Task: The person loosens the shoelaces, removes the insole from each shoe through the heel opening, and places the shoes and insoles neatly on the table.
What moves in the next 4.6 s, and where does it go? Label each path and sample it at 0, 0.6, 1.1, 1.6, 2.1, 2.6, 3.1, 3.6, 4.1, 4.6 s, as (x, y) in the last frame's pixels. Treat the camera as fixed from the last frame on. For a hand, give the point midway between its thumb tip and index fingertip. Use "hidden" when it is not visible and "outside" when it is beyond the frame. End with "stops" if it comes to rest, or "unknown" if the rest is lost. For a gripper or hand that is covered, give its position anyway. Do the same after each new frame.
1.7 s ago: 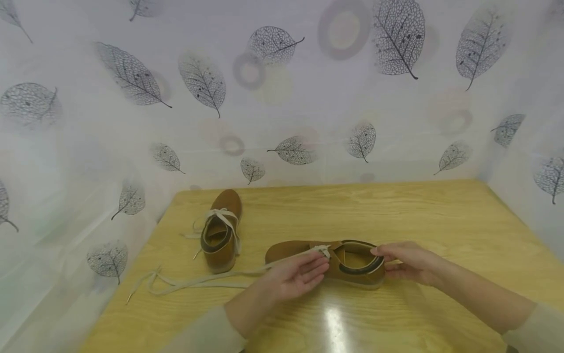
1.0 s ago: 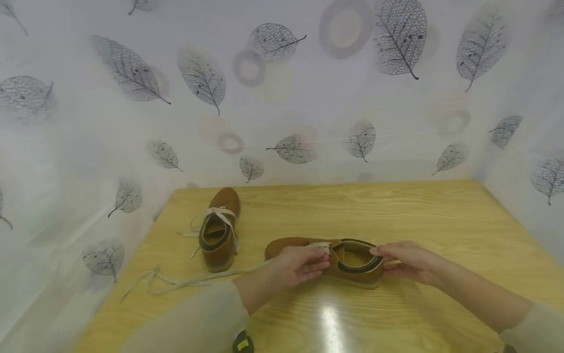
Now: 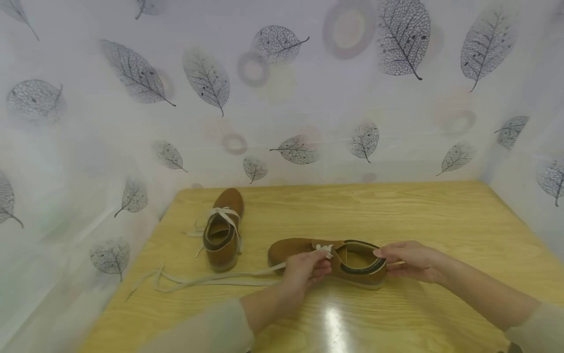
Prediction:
long white shoelace: (234, 275) (236, 276) (236, 276) (241, 274) (245, 270) (246, 267) (259, 226) (251, 231) (237, 238) (231, 247)
left hand: (329, 256) (329, 259) (328, 251) (311, 239) (306, 227) (287, 221) (266, 218) (245, 219) (221, 225) (192, 233)

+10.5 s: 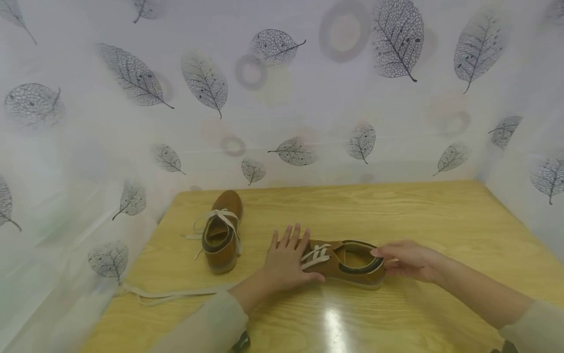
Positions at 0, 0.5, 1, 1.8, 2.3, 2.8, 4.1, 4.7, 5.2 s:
right hand: (373, 256) (368, 248) (359, 254) (356, 264) (356, 263) (354, 265) (356, 248) (361, 246) (373, 245)

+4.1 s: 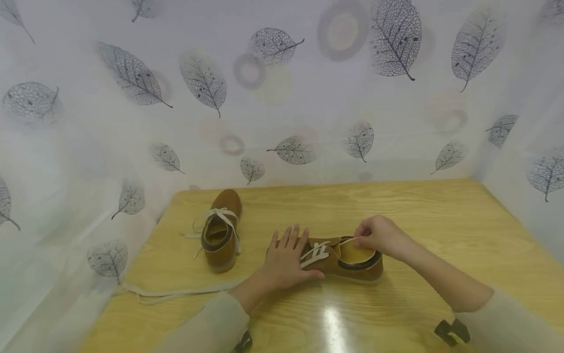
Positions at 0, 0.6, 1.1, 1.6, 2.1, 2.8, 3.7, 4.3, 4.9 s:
tan insole: (352, 254) (351, 253) (354, 251) (351, 250) (350, 248) (352, 249) (356, 248) (358, 246) (360, 244)
right hand: (354, 246) (360, 244) (372, 243) (358, 245) (362, 261) (372, 259) (381, 258) (366, 255) (370, 256)

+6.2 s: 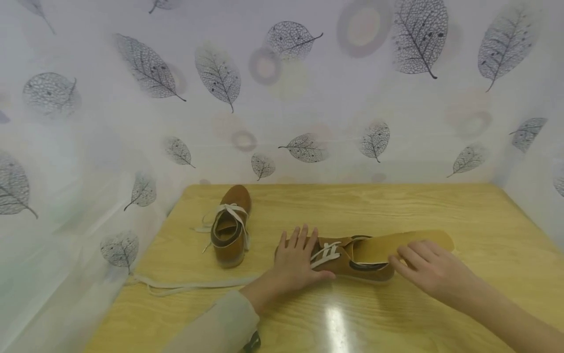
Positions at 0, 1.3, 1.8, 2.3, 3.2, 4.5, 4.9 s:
tan insole: (389, 246) (398, 243) (409, 241) (411, 238) (423, 238) (480, 241) (486, 251)
right hand: (400, 259) (394, 257) (400, 255) (391, 257) (400, 256) (468, 250) (474, 258)

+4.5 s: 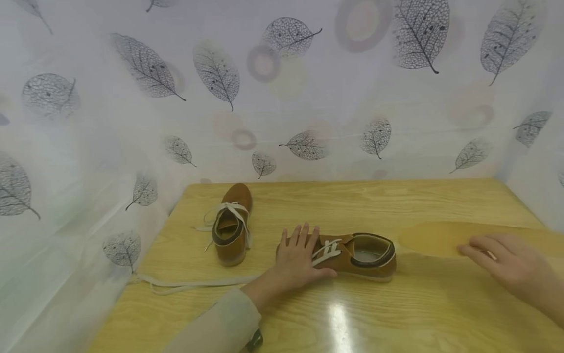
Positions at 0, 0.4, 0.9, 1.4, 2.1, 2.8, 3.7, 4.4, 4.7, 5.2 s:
tan insole: (483, 238) (489, 248) (486, 248) (477, 247) (476, 250) stops
right hand: (471, 247) (476, 255) (471, 255) (463, 255) (468, 260) (472, 259) (442, 245) (413, 241) (400, 238) (378, 236)

